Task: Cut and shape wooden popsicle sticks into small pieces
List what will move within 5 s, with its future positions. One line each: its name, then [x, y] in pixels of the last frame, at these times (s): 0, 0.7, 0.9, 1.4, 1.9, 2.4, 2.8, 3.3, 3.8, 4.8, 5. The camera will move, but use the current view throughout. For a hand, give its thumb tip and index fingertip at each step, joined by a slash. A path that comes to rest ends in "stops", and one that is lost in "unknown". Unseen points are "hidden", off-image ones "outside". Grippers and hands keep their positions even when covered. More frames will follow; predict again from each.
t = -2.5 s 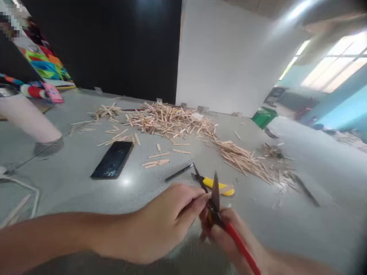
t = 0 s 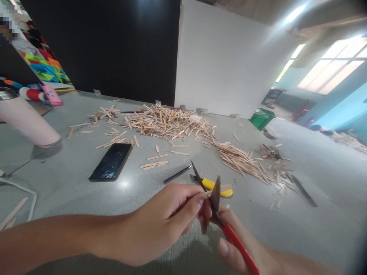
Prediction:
red and yellow handled scissors: [214, 215] [213, 214] [214, 215] [214, 216] [214, 215] [214, 213] [221, 196] [236, 189] [240, 192] [232, 212] [230, 216]
wooden popsicle stick: [209, 193] [208, 195] [208, 197] [208, 197] [207, 196] [207, 193] [202, 175] [207, 192] [207, 197] [201, 165] [204, 169]
left hand: [212, 194]/[206, 224] [211, 196]/[200, 227] [209, 199]/[207, 229] [211, 203]/[205, 235] [208, 199]/[198, 227] [211, 197]/[197, 224] [200, 175]/[196, 200] [214, 194]/[210, 215] [216, 201]/[213, 209] [194, 163]/[202, 181] [197, 166]/[204, 188]
right hand: [216, 250]/[202, 228] [218, 247]/[203, 230] [215, 242]/[203, 231] [211, 235]/[203, 231] [211, 228]/[206, 232] [209, 227]/[212, 241] [220, 206]/[205, 209] [213, 191]/[211, 203] [220, 196]/[220, 230] unknown

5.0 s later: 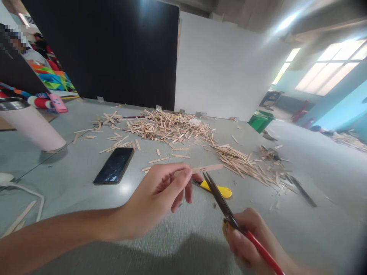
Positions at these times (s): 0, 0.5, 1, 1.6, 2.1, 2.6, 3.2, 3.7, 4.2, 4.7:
wooden popsicle stick: [202, 170] [204, 174] [203, 172] [202, 172] [195, 172] [192, 171] [194, 172] [193, 170] [193, 162] [195, 166]
left hand: [195, 167]/[202, 188] [197, 173]/[201, 191] [195, 172]/[198, 193] [196, 171]/[195, 196] [197, 174]/[194, 188] [188, 174]/[193, 181] [195, 173]/[192, 189] [192, 174]/[191, 187] [194, 165]/[194, 172] [194, 170]/[197, 168]
right hand: [230, 234]/[231, 236] [226, 234]/[231, 242] [224, 232]/[232, 243] [221, 230]/[236, 249] [217, 221]/[244, 243] [224, 216]/[246, 256] [225, 221]/[229, 238] [219, 214]/[244, 259] [234, 224]/[226, 240] [227, 221]/[227, 239]

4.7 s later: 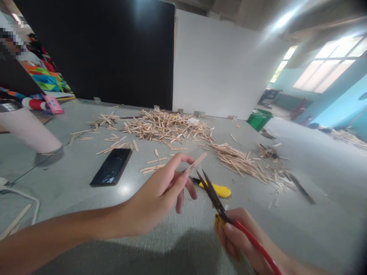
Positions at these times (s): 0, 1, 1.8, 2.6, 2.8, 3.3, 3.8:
red and yellow handled scissors: [221, 210] [226, 188] [216, 214] [215, 217] [215, 217] [215, 222] [215, 221]
wooden popsicle stick: [192, 167] [194, 165] [211, 203] [210, 202] [210, 203] [210, 209] [210, 207]
yellow utility knife: [212, 188] [208, 188] [205, 185] [205, 187] [207, 187] stops
left hand: [191, 170]/[194, 168] [197, 174]/[197, 177] [222, 219]/[206, 249] [222, 218]/[194, 254] [224, 224]/[195, 253] [221, 226]/[199, 259] [219, 225]/[198, 258]
right hand: [225, 221]/[225, 239] [226, 194]/[219, 203] [216, 237]/[209, 239] [218, 247]/[194, 226] [220, 247]/[196, 229] [218, 248]/[200, 244] [214, 234]/[204, 250]

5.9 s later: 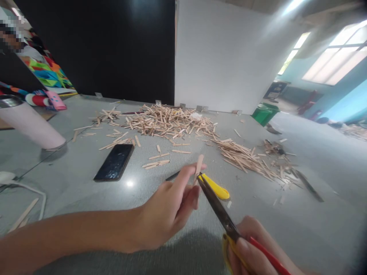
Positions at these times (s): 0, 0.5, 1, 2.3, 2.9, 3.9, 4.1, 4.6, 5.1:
red and yellow handled scissors: hidden hidden [226, 225] [226, 208] [222, 213] [225, 204] [224, 204] [223, 205] [226, 209]
wooden popsicle stick: [197, 173] [197, 174] [197, 175] [195, 167] [196, 168] [195, 166] [193, 167] [192, 165] [196, 165]
left hand: [199, 189]/[205, 171] [197, 190]/[203, 171] [196, 192]/[204, 172] [196, 175]/[196, 174] [201, 178]/[199, 177] [193, 173]/[196, 173] [197, 177]/[196, 178] [198, 176]/[199, 166] [198, 169]/[204, 172]

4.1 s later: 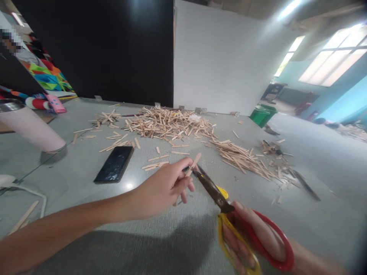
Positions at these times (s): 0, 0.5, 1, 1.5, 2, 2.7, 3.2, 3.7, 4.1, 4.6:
red and yellow handled scissors: [222, 203] [222, 204] [224, 208] [224, 210] [226, 217] [223, 223] [221, 222] [222, 214] [223, 205] [223, 203]
wooden popsicle stick: [192, 167] [191, 166] [194, 166] [184, 156] [185, 162] [190, 176] [190, 177] [191, 174] [190, 168] [190, 164]
left hand: [196, 177]/[195, 178] [197, 176]/[197, 167] [196, 169]/[202, 173] [180, 157]/[191, 164] [193, 167]/[189, 166] [199, 182]/[193, 177] [197, 185]/[193, 180] [188, 187]/[197, 177] [195, 177]/[193, 177] [191, 164]/[183, 182]
right hand: [226, 198]/[235, 250] [223, 201]/[232, 247] [229, 206]/[234, 249] [231, 212]/[235, 252] [238, 227]/[232, 248] [227, 232]/[231, 255] [221, 232]/[241, 261] [219, 219]/[247, 266] [225, 203]/[246, 251] [225, 201]/[242, 247]

